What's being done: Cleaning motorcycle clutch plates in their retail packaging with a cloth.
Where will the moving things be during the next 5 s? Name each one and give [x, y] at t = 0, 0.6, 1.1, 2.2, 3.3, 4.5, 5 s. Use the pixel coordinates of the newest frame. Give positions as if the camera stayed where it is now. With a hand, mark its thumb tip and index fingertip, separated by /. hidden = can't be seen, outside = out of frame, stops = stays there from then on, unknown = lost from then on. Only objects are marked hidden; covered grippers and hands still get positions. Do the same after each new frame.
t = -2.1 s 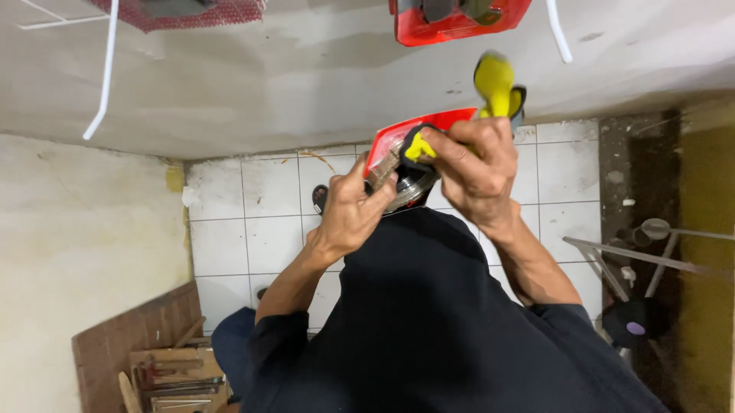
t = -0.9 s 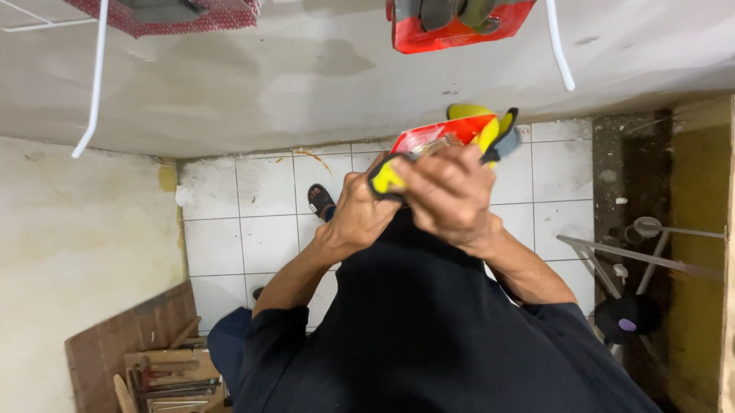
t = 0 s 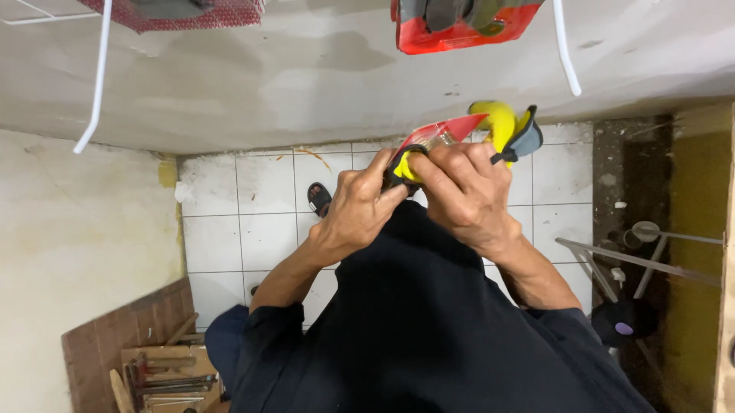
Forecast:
red and black clutch plate package: [423, 142] [409, 160] [410, 153] [413, 162] [405, 158] [414, 134] [402, 133]
yellow and gray cloth: [482, 135] [468, 142] [428, 157] [456, 139] [470, 132] [483, 147] [478, 122]
left hand: [410, 184]/[409, 156] [406, 186]/[404, 164] [400, 182]/[394, 176] [401, 182]/[397, 181] [389, 176]/[387, 178] [412, 195]/[387, 128] [417, 167]/[406, 134]
right hand: [422, 160]/[411, 156] [423, 168]/[424, 158] [413, 161]/[419, 148] [428, 152]/[437, 141] [435, 142]/[439, 135] [489, 112]/[483, 115] [453, 132]/[472, 105]

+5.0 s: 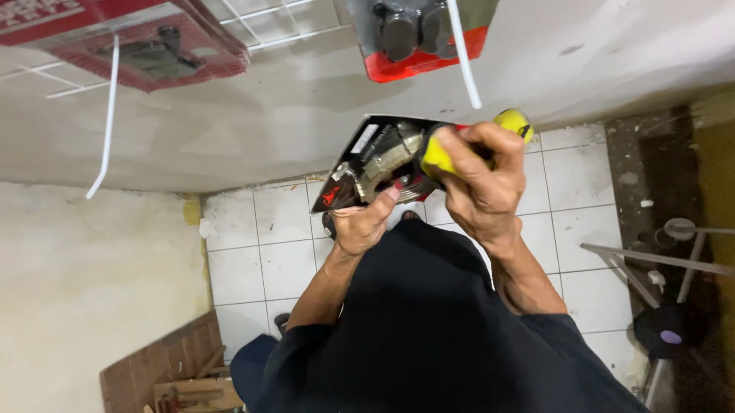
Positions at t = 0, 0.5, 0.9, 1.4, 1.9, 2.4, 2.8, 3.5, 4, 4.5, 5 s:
red and black clutch plate package: [388, 163] [388, 170] [386, 177] [385, 167] [395, 174] [400, 166] [395, 172] [390, 170] [390, 175] [399, 187] [411, 208]
yellow and gray cloth: [454, 149] [441, 166] [455, 161] [450, 165] [458, 162] [472, 148] [429, 167] [422, 171] [426, 176] [431, 165] [407, 176]
left hand: [405, 192]/[391, 164] [400, 202]/[392, 183] [399, 206]/[390, 188] [404, 206]/[396, 191] [403, 208]/[397, 194] [405, 208]/[399, 197] [399, 208]/[394, 202] [392, 206]/[388, 216] [399, 205]/[399, 196] [407, 211]/[395, 183] [417, 225]/[406, 193]
right hand: [433, 159]/[445, 135] [432, 155]/[435, 152] [442, 149]/[446, 155] [430, 162]/[420, 155] [427, 164]/[417, 164] [413, 195]/[393, 176] [414, 175]/[410, 160] [411, 169]/[406, 163] [406, 189]/[407, 165] [417, 164]/[416, 160] [400, 179]/[405, 170]

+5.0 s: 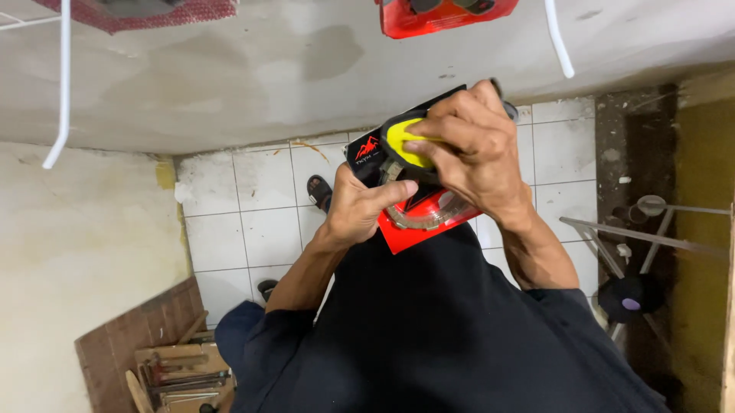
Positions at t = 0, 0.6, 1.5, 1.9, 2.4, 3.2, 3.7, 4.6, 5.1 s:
red and black clutch plate package: [413, 174] [405, 165] [382, 141] [395, 164] [380, 153] [373, 153] [372, 150] [371, 138] [375, 135]
yellow and gray cloth: [413, 138] [436, 132] [411, 186] [467, 129] [488, 120] [404, 174] [421, 158] [441, 174] [433, 160]
left hand: [419, 193]/[409, 157] [363, 145]/[383, 156] [336, 116]/[360, 131] [356, 127]/[377, 145] [341, 127]/[361, 141] [334, 135]/[357, 144] [333, 133]/[357, 136] [329, 132]/[352, 138] [333, 130]/[351, 148]
right hand: [406, 141]/[412, 131] [395, 151]/[393, 148] [385, 202]/[394, 199] [434, 141]/[440, 149] [425, 168]/[420, 162] [397, 182]/[384, 178] [401, 177]/[382, 172] [401, 179]/[398, 182] [397, 163]/[391, 163]

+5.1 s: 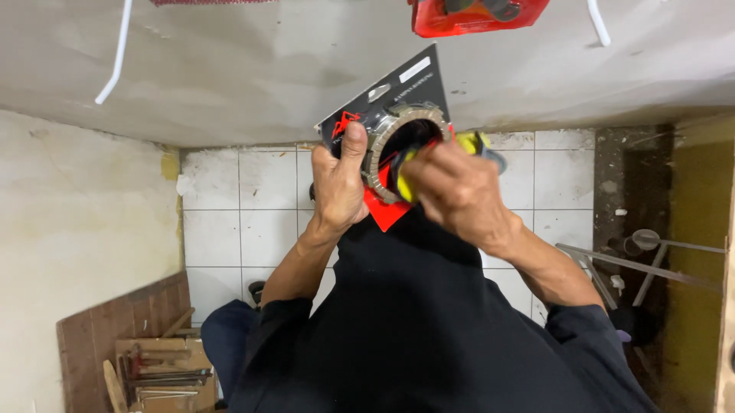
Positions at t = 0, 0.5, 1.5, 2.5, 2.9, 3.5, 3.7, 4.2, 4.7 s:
red and black clutch plate package: [393, 135] [398, 140] [393, 136] [393, 128] [397, 131] [400, 131] [396, 130] [372, 109] [399, 168]
yellow and gray cloth: [448, 163] [463, 151] [425, 181] [415, 169] [439, 162] [434, 191] [413, 153] [429, 162] [467, 149]
left hand: [353, 128]/[369, 146] [361, 134]/[379, 149] [355, 132]/[371, 163] [357, 126]/[374, 159] [360, 134]/[376, 154] [363, 130]/[379, 163] [363, 130]/[378, 167] [314, 131]/[329, 118] [371, 144]/[376, 154]
right hand: [412, 164]/[406, 164] [419, 174]/[401, 157] [421, 184]/[413, 186] [412, 159]/[404, 159] [416, 170]/[405, 159] [411, 180]/[405, 180] [422, 138]/[411, 139] [435, 149]/[429, 145] [447, 129]/[455, 120]

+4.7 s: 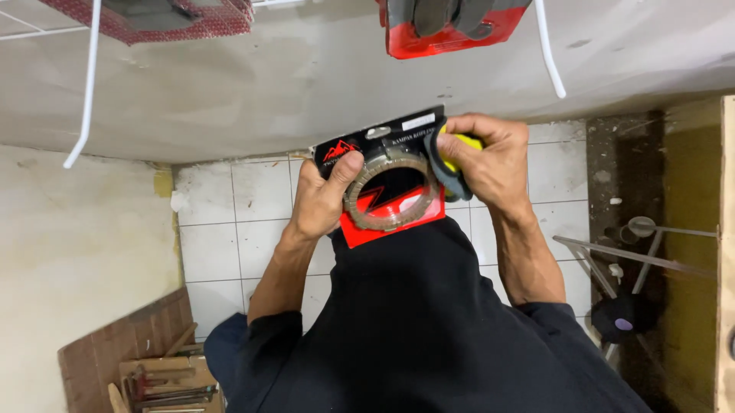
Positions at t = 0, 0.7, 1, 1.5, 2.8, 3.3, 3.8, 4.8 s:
red and black clutch plate package: [386, 179] [386, 193] [390, 203] [388, 214] [387, 215] [385, 198] [391, 192] [384, 182]
yellow and gray cloth: [452, 158] [446, 162] [454, 156] [425, 168] [433, 171] [461, 163] [474, 142] [464, 141]
left hand: [357, 157]/[362, 166] [357, 165]/[358, 189] [384, 177]/[364, 211] [392, 187]/[364, 217] [387, 191]/[362, 219] [365, 175]/[360, 203] [382, 175]/[370, 211] [356, 172]/[357, 207]
right hand: [431, 139]/[439, 130] [436, 158]/[437, 151] [451, 148]/[454, 135] [401, 182]/[420, 169] [418, 176]/[431, 179] [434, 164]/[453, 165] [397, 188]/[391, 174] [453, 156]/[436, 157]

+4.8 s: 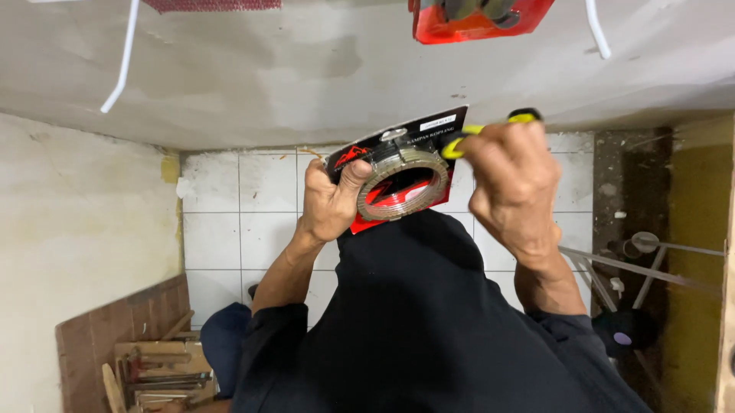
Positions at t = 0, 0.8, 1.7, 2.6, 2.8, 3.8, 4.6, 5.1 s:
red and black clutch plate package: [399, 171] [415, 182] [414, 183] [410, 182] [404, 173] [393, 156] [404, 167] [416, 173]
yellow and gray cloth: [482, 133] [484, 131] [474, 106] [502, 117] [494, 116] [458, 155] [478, 130] [475, 145]
left hand: [372, 159]/[370, 195] [405, 156]/[389, 196] [396, 163]/[383, 201] [390, 152]/[379, 196] [372, 145]/[370, 185] [340, 137]/[358, 159] [370, 150]/[371, 192] [396, 158]/[384, 198]
right hand: [471, 148]/[453, 149] [433, 139]/[418, 131] [472, 114]/[467, 109] [477, 125]/[451, 129] [469, 129]/[454, 131] [470, 161]/[449, 157] [452, 154]/[440, 145] [448, 162]/[446, 160]

